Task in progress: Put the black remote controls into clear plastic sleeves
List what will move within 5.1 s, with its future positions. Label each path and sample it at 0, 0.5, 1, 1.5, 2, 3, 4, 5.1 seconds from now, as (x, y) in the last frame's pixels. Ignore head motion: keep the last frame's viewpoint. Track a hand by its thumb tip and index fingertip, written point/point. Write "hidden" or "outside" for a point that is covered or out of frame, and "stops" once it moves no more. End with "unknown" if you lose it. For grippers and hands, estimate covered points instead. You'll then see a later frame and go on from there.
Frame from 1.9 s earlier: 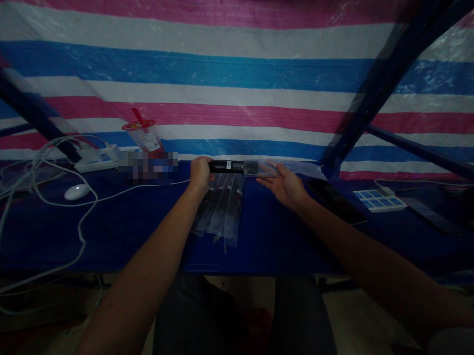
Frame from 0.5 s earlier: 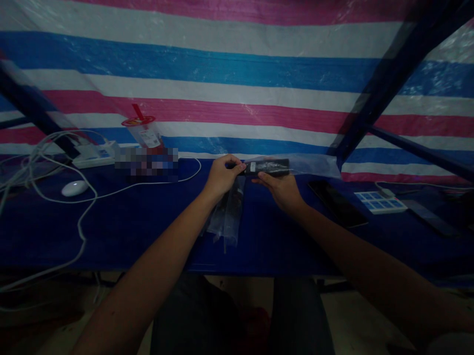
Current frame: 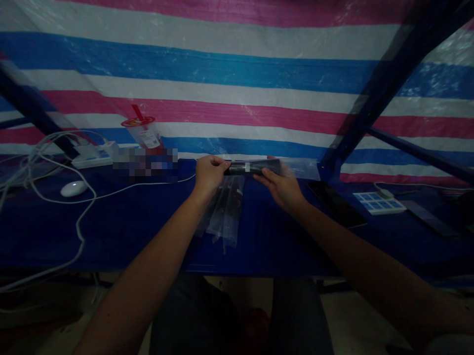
black remote control: (253, 168) (262, 167) (267, 171) (275, 192) (278, 207) stops
clear plastic sleeve: (271, 168) (253, 167) (258, 170) (275, 199) (278, 212) stops
black remote control: (233, 203) (233, 203) (233, 203) (233, 203) (233, 203) (242, 203) (258, 183) (254, 156)
clear plastic sleeve: (233, 211) (233, 211) (233, 211) (233, 211) (233, 211) (240, 208) (256, 184) (255, 155)
left hand: (230, 163)/(227, 166) (225, 161)/(220, 158) (248, 158)/(237, 163) (243, 174)/(240, 173) (248, 191)/(245, 175) (251, 195)/(257, 182) (262, 186)/(272, 163) (240, 178)/(233, 171)
right hand: (263, 169)/(269, 159) (274, 162)/(269, 164) (278, 165)/(275, 161) (265, 179)/(271, 165) (260, 191)/(265, 178) (259, 192)/(261, 180) (267, 166)/(264, 170) (277, 134)/(269, 143)

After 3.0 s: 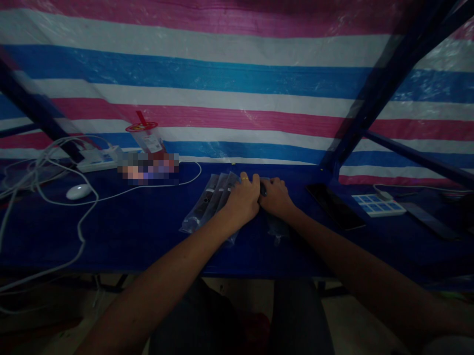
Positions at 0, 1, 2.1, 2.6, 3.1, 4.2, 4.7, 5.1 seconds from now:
black remote control: (241, 204) (255, 185) (252, 159) (234, 165) (241, 171) (250, 174) (255, 174) (254, 178)
clear plastic sleeve: (239, 210) (255, 186) (254, 158) (255, 142) (269, 164) (279, 173) (281, 175) (282, 178)
left hand: (251, 198)/(256, 184) (261, 188)/(270, 166) (240, 181)/(233, 174) (237, 177)/(229, 173) (238, 183)/(233, 171) (248, 184)/(239, 173) (246, 171)/(237, 174) (247, 174)/(239, 174)
right hand: (259, 195)/(260, 183) (266, 169)/(263, 172) (275, 138)/(267, 147) (282, 116)/(271, 131) (264, 164)/(258, 165) (263, 168)/(260, 171) (267, 167)/(263, 166) (263, 170)/(262, 167)

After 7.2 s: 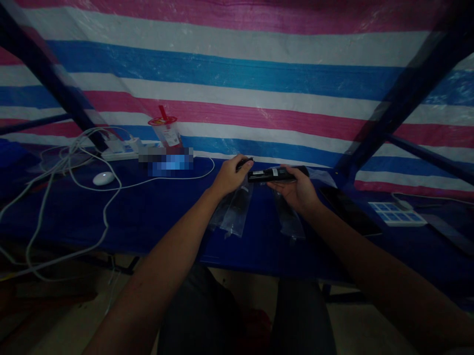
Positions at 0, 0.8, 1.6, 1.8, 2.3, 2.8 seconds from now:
black battery cover: (244, 163) (249, 168) (250, 173) (249, 173) (253, 174) (253, 171)
left hand: (253, 163)/(252, 164) (257, 170)/(257, 166) (257, 181)/(257, 172) (255, 181)/(256, 172) (259, 182)/(262, 171) (261, 173)/(263, 168)

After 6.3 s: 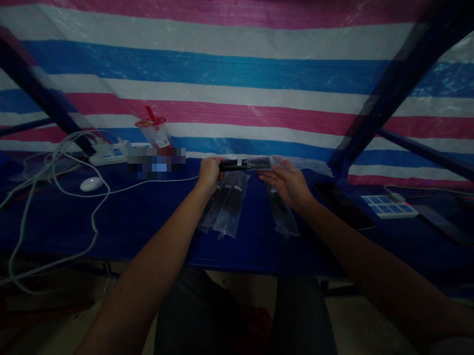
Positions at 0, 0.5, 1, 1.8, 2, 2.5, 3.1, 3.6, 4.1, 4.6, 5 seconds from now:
black remote control: (244, 164) (261, 166) (270, 166) (265, 164) (269, 163) (279, 184) (273, 198) (271, 202) stops
clear plastic sleeve: (288, 165) (290, 165) (293, 165) (258, 163) (260, 163) (280, 193) (273, 204) stops
black remote control: (233, 201) (233, 201) (233, 201) (233, 201) (233, 201) (233, 201) (233, 201) (235, 190) (255, 174) (263, 158) (250, 146)
clear plastic sleeve: (231, 206) (231, 206) (231, 206) (231, 206) (231, 206) (231, 206) (231, 206) (233, 195) (255, 176) (265, 157) (256, 128)
left hand: (222, 162)/(225, 160) (238, 159)/(233, 159) (251, 162)/(243, 162) (228, 159)/(229, 161) (231, 160)/(230, 159) (242, 170)/(239, 170) (247, 188)/(241, 173) (247, 173)/(242, 164) (264, 178)/(262, 165) (248, 180)/(242, 170) (245, 174)/(239, 168)
right hand: (272, 166)/(274, 159) (264, 170)/(269, 164) (256, 173)/(262, 159) (275, 163)/(277, 163) (279, 162)/(280, 162) (279, 164)/(282, 157) (262, 181)/(267, 174) (270, 167)/(270, 171) (274, 157)/(272, 167) (291, 136)/(283, 153) (281, 103)/(274, 130)

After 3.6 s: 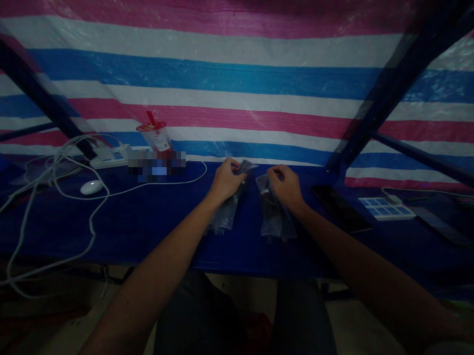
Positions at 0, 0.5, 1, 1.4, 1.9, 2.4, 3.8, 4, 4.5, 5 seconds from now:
black remote control: (233, 192) (252, 177) (259, 162) (246, 151) (248, 168) (235, 162) (258, 172) stops
clear plastic sleeve: (231, 197) (252, 178) (262, 160) (250, 136) (273, 155) (299, 163) (290, 172) stops
left hand: (246, 176)/(241, 166) (262, 181)/(260, 168) (246, 183)/(241, 173) (243, 176)/(237, 171) (241, 178)/(237, 171) (234, 171)/(225, 165) (247, 170)/(242, 171) (247, 169)/(241, 171) (245, 170)/(240, 171) (250, 180)/(246, 170)
right hand: (268, 170)/(268, 173) (272, 160)/(269, 170) (287, 140)/(280, 156) (277, 109)/(270, 134) (267, 158)/(266, 158) (307, 159)/(294, 158) (274, 167)/(272, 164) (273, 167)/(272, 166) (273, 168)/(273, 167) (277, 167)/(276, 168)

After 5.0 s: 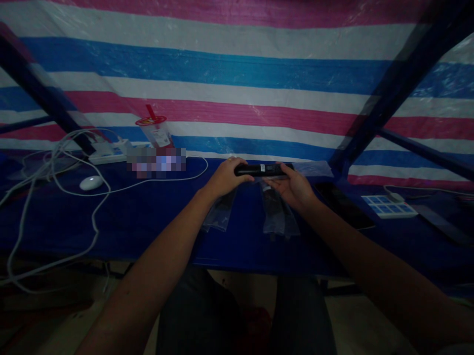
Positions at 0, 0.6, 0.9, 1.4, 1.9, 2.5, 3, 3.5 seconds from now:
black battery cover: (245, 170) (238, 163) (238, 162) (235, 162) (244, 173) (246, 177) stops
left hand: (252, 177)/(248, 167) (238, 153)/(240, 164) (238, 154)/(239, 165) (243, 159)/(240, 168) (253, 178)/(248, 171) (253, 185)/(251, 175) (250, 169)/(252, 169) (249, 173)/(250, 172)

